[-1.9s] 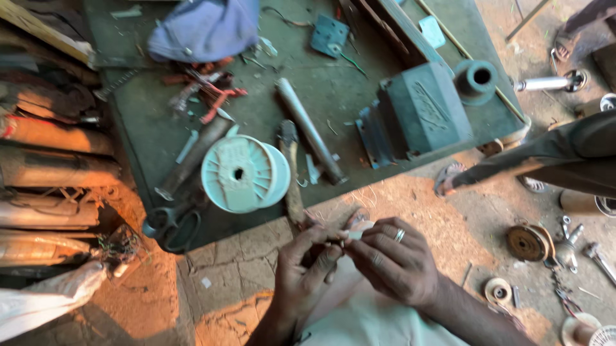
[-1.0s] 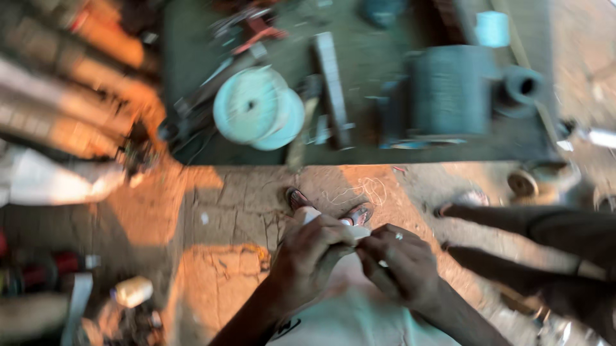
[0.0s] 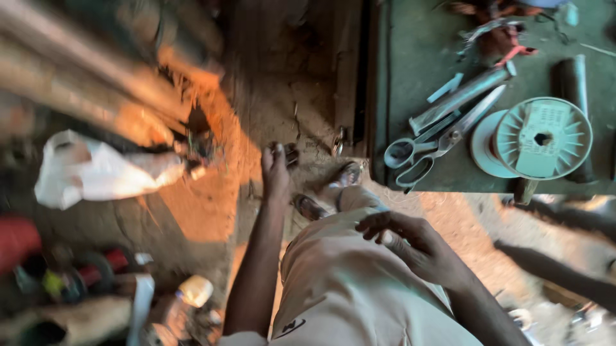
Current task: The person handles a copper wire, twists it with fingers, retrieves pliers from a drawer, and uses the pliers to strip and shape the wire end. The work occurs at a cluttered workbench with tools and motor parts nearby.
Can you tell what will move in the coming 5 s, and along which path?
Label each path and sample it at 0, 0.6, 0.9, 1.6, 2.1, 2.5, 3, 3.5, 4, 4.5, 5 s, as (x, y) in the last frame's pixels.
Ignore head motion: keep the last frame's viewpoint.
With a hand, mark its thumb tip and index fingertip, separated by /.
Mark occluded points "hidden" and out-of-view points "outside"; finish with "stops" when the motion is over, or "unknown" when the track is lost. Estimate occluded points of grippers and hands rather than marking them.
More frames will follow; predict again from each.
thin copper wire: hidden hidden hidden hidden hidden hidden hidden hidden (236, 43) (229, 11) (285, 35)
green-handled pliers: hidden hidden hidden (320, 119) (320, 119) (320, 119) (310, 111) (310, 111) (303, 93) (292, 92) (334, 211)
teal metal tool drawer: (358, 86) (358, 86) (347, 71) (316, 75) (318, 62) stops
left hand: (279, 134)/(284, 130) (338, 50)/(341, 51) (339, 47)/(347, 51) (289, 57)/(299, 60) (259, 50)/(263, 56) (255, 41)/(257, 45) (244, 39)/(245, 43) (247, 40)/(248, 43) (252, 15)/(256, 19) outside (283, 43)/(290, 45)
right hand: (381, 236)/(364, 229) (384, 194)/(377, 181) (286, 141)/(294, 133) (293, 127)/(301, 129) (280, 113)/(288, 122) (312, 72)/(354, 85) (305, 74)/(326, 85) (312, 90)/(318, 91) (287, 83)/(296, 80) (272, 89)/(284, 83) (317, 209)/(326, 201)

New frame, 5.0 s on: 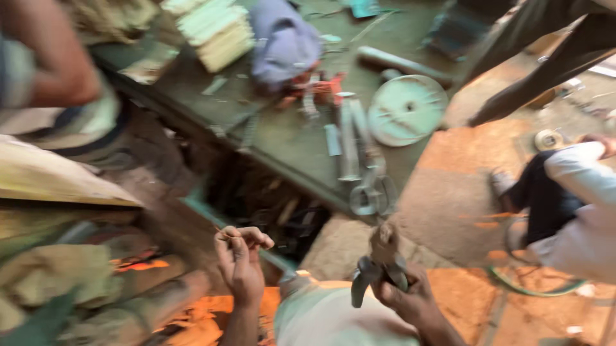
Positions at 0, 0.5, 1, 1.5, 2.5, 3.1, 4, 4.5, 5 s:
thin copper wire: (231, 234) (377, 212) (432, 107) (466, 60) (527, 5) (536, 23) (514, 11) (521, 3) outside
green-handled pliers: (383, 261) (512, 201) (552, 89) (498, 47) (479, 24) (498, 45) (497, 17) (493, 5) (494, 8)
left hand: (236, 238)/(240, 233) (390, 215)/(387, 211) (443, 107)/(444, 104) (476, 61)/(472, 57) outside (566, 10)/(562, 5) (532, 2)/(521, 5) outside outside
right hand: (382, 290)/(376, 274) (545, 230)/(488, 194) (572, 111)/(519, 90) (541, 44)/(501, 39) outside outside outside outside outside

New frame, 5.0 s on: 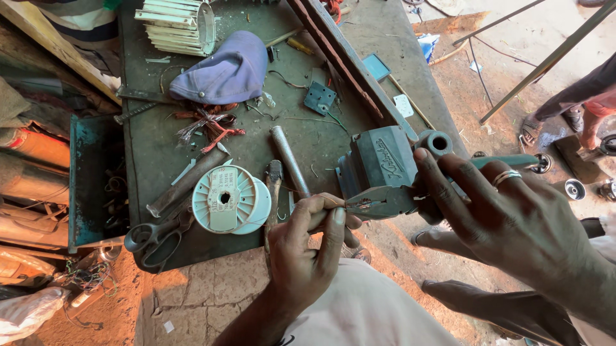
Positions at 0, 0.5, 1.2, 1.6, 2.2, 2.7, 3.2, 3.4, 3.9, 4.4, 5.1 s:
thin copper wire: (346, 205) (351, 221) (354, 198) (352, 203) (350, 211) (355, 235) (353, 205) (355, 202) (347, 199) (349, 196) (347, 211)
green-handled pliers: (404, 200) (426, 239) (413, 193) (411, 198) (414, 205) (433, 250) (422, 203) (421, 194) (408, 194) (410, 191) (452, 231)
left hand: (340, 213)/(341, 206) (345, 222)/(347, 216) (338, 204)/(342, 196) (343, 210)/(341, 198) (343, 217)/(346, 207) (360, 233)/(357, 232) (337, 209)/(338, 200) (341, 207)/(340, 195) (340, 205)/(339, 196) (342, 202)/(343, 193) (358, 214)/(360, 208)
right hand: (429, 240)/(427, 156) (466, 267)/(437, 272) (469, 206)/(425, 158) (435, 233)/(426, 161) (430, 238)/(428, 159) (465, 269)/(418, 247) (443, 236)/(435, 162) (446, 194)/(441, 147) (415, 233)/(429, 150) (422, 211)/(432, 144) (488, 262)/(440, 246)

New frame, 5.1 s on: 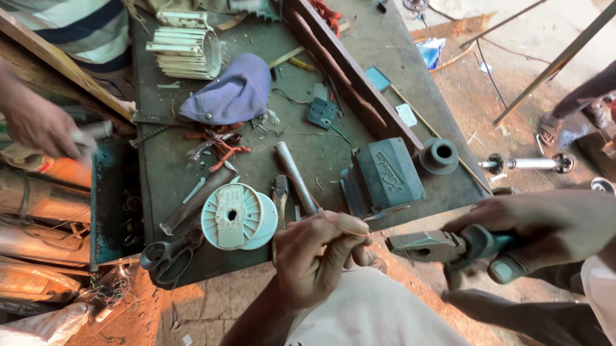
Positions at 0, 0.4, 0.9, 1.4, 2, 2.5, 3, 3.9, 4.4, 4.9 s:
thin copper wire: (346, 230) (364, 200) (358, 199) (359, 206) (364, 231) (368, 219) (378, 245) (380, 209) (380, 240) (370, 208)
green-handled pliers: (456, 246) (454, 198) (421, 194) (422, 202) (462, 250) (436, 212) (455, 254) (431, 204) (458, 243) (465, 239)
left hand: (357, 233)/(359, 227) (330, 203)/(337, 186) (342, 207)/(344, 182) (347, 215)/(349, 195) (351, 230)/(358, 221) (354, 225)/(356, 214) (371, 246)/(379, 239) (363, 216)/(365, 203) (381, 244)/(379, 246) (345, 209)/(346, 200)
right hand: (494, 279)/(446, 261) (492, 218)/(459, 169) (466, 208)/(450, 152) (478, 205)/(441, 161) (497, 284)/(448, 261) (499, 221)/(456, 180) (472, 291)/(434, 251) (490, 211)/(443, 176) (488, 283)/(424, 237) (490, 258)/(454, 201)

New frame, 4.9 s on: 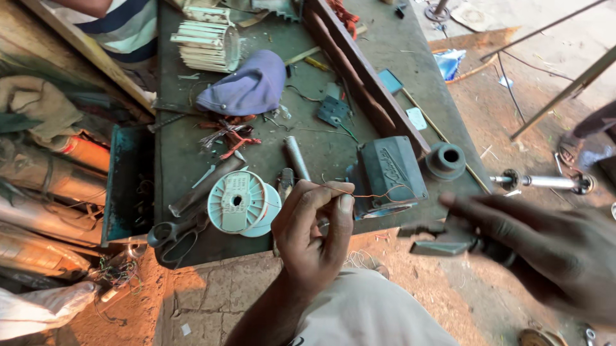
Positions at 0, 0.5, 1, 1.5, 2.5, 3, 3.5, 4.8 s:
thin copper wire: (368, 196) (369, 204) (365, 201) (360, 210) (367, 192) (367, 199) (339, 201) (347, 212)
green-handled pliers: (462, 237) (427, 194) (425, 199) (462, 238) (423, 197) (416, 201) (427, 212) (424, 218)
left hand: (343, 196)/(344, 187) (355, 205)/(359, 197) (355, 205)/(361, 195) (342, 208)/(344, 198) (344, 199)/(351, 187) (347, 211)/(351, 197) (284, 185)/(282, 148) (317, 187)/(321, 141)
right hand: (486, 259)/(453, 198) (494, 193)/(435, 163) (495, 202)/(439, 165) (486, 266)/(429, 222) (467, 207)/(442, 160) (463, 203)/(437, 159) (465, 221)/(441, 183) (461, 234)/(437, 192)

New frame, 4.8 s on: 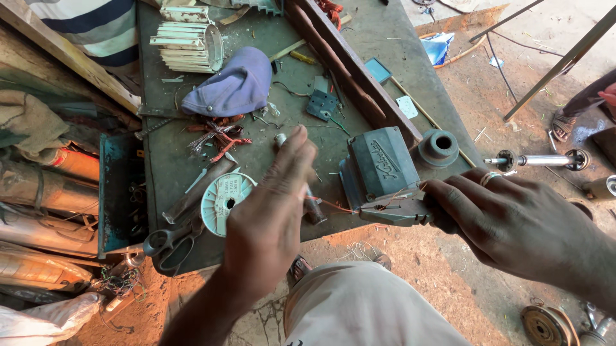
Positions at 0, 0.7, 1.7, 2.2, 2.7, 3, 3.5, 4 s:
thin copper wire: (341, 208) (355, 215) (352, 199) (337, 225) (339, 196) (343, 207) (346, 238) (341, 195)
green-handled pliers: (420, 208) (418, 216) (415, 195) (435, 239) (421, 192) (404, 192) (446, 235) (403, 188)
left hand: (307, 186)/(307, 139) (304, 284)/(312, 259) (336, 203)/(341, 196) (346, 223)/(346, 221) (325, 203)/(329, 196) (332, 214)/(335, 205) (336, 229)/(338, 225) (324, 204)/(327, 195)
right hand: (458, 221)/(431, 180) (443, 229)/(418, 190) (466, 194)/(438, 160) (467, 262)/(426, 241) (455, 196)/(433, 146) (435, 184)/(412, 144) (479, 254)/(438, 238) (429, 189)/(412, 149)

